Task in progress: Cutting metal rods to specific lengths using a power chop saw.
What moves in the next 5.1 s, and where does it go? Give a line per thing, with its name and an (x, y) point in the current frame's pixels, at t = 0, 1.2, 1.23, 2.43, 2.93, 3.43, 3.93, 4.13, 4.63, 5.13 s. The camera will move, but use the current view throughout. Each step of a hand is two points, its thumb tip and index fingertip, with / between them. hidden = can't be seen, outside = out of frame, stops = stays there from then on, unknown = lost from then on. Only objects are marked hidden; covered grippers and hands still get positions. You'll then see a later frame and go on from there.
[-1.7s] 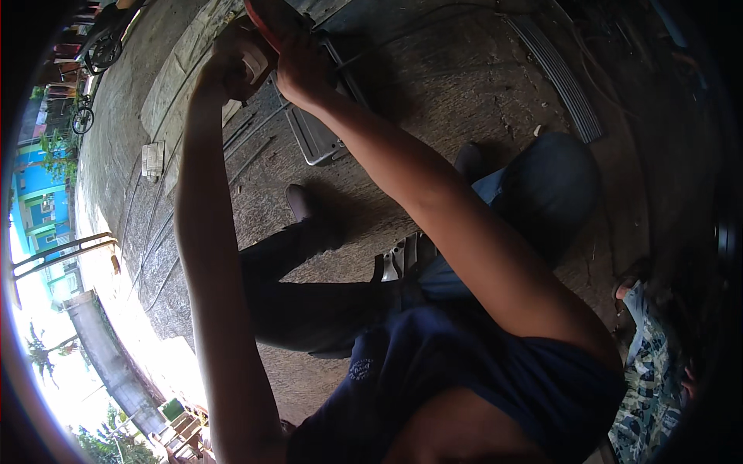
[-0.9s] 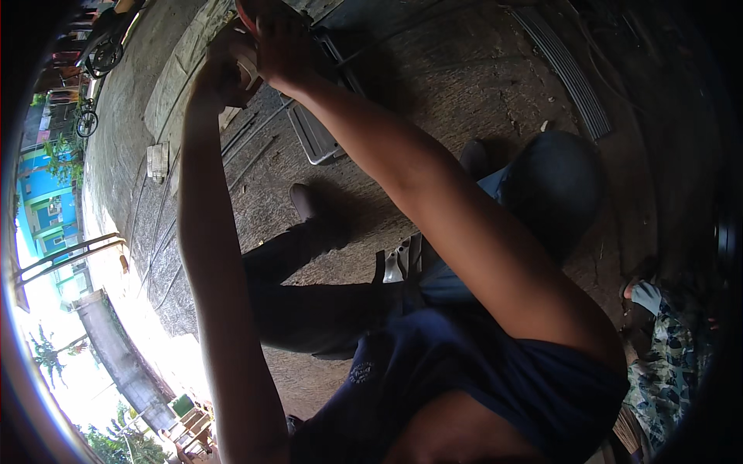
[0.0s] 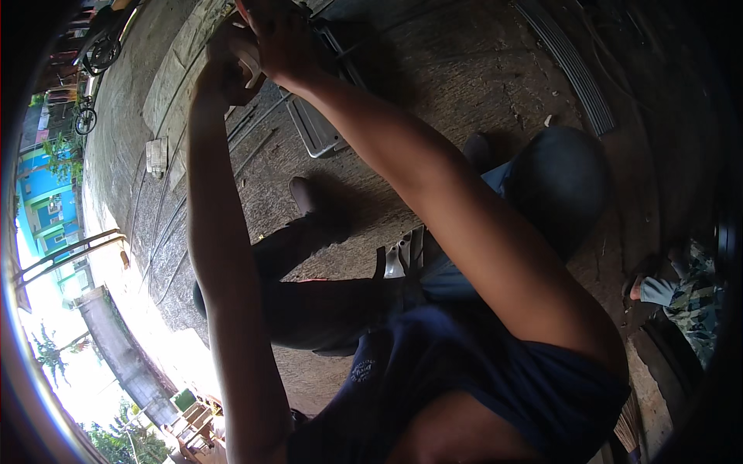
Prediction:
chop saw with red blade guard: (255, 32) (270, 48) (270, 48) (272, 49) stops
left hand: (230, 48)/(235, 57) (262, 79)/(265, 80) (262, 79)/(265, 80) (265, 80)/(268, 82) (267, 82)/(267, 84) (267, 83)/(268, 86) (267, 83)/(268, 85) (267, 83)/(269, 87) stops
right hand: (260, 43)/(256, 8) (292, 63)/(274, 35) (291, 63)/(274, 35) (291, 65)/(277, 41) (293, 66)/(278, 43) (295, 68)/(278, 42) stops

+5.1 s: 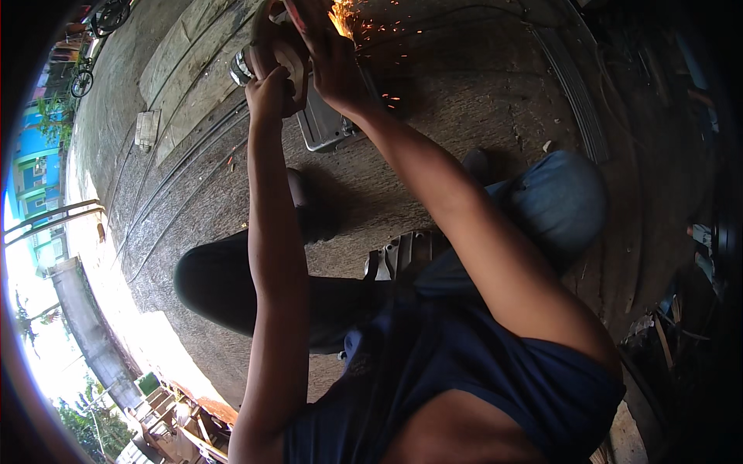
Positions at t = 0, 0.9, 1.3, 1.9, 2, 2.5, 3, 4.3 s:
chop saw with red blade guard: (294, 37) (296, 40) (296, 41) (297, 41) (297, 41) (297, 40) (298, 42) (285, 22)
left hand: (284, 69)/(284, 75) (285, 70)/(284, 73) (286, 70)/(284, 74) (287, 72)/(285, 76) (287, 73)/(285, 76) (288, 73)/(287, 77) (290, 75)/(287, 76) (220, 0)/(225, 7)
right hand: (317, 59)/(308, 29) (317, 58)/(308, 31) (317, 60)/(307, 31) (318, 62)/(309, 32) (319, 63)/(310, 32) (321, 63)/(309, 33) (321, 63)/(312, 34) outside

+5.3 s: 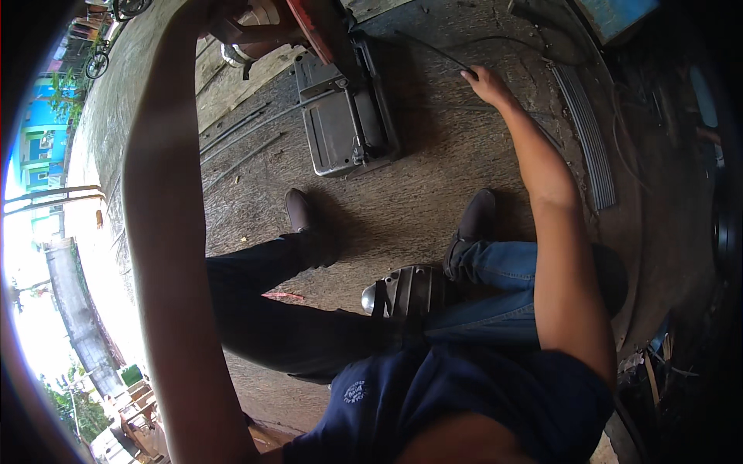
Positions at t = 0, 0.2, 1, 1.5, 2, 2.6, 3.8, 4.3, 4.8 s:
thin metal rod: (488, 84) (495, 92) (473, 126) (464, 124) (451, 127) (444, 128) (445, 131) stops
left hand: outside outside (254, 5)/(265, 3) outside outside/(241, 1) (232, 6)/(240, 2) (231, 3)/(236, 7) (228, 1)/outside outside
right hand: (464, 73)/(469, 69) (474, 79)/(479, 72) (457, 110)/(462, 121) (446, 107)/(453, 118) (432, 110)/(441, 121) (424, 112)/(433, 120) stops

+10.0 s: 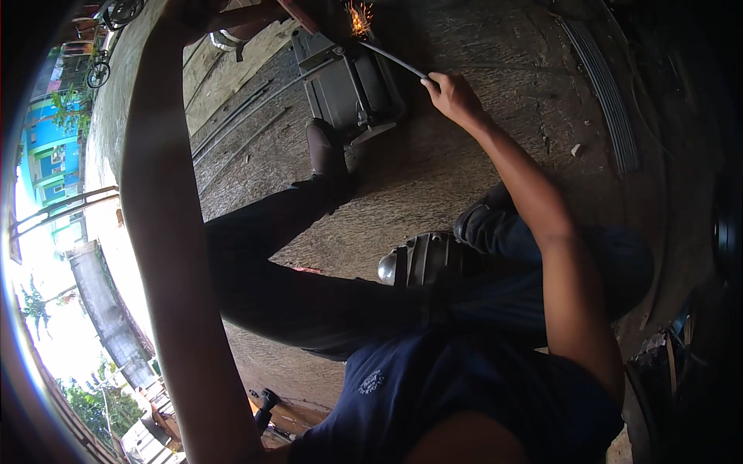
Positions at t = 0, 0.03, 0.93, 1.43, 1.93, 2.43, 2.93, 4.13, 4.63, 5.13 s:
thin metal rod: (453, 95) (453, 95) (454, 94) (454, 94) (457, 89) (458, 90) (457, 90) (464, 88) stops
right hand: (425, 79)/(433, 82) (425, 79)/(433, 81) (427, 81)/(432, 75) (424, 79)/(431, 79) (432, 73)/(441, 90) (431, 74)/(442, 90) (430, 75)/(441, 88) (435, 69)/(444, 75) (436, 71)/(440, 65) (438, 70)/(441, 64)

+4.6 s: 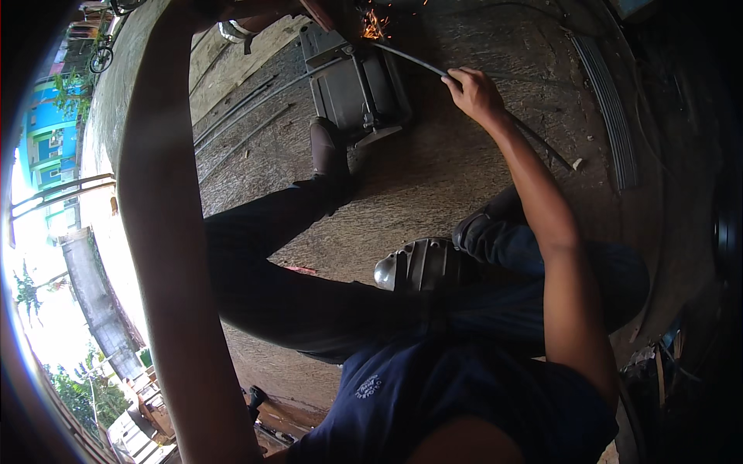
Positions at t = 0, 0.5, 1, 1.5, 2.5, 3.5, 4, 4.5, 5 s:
right hand: (447, 78)/(451, 73) (449, 77)/(452, 71) (451, 78)/(454, 71) (447, 73)/(450, 67) (436, 77)/(443, 84) (441, 74)/(443, 69) (444, 70)/(444, 63) stops

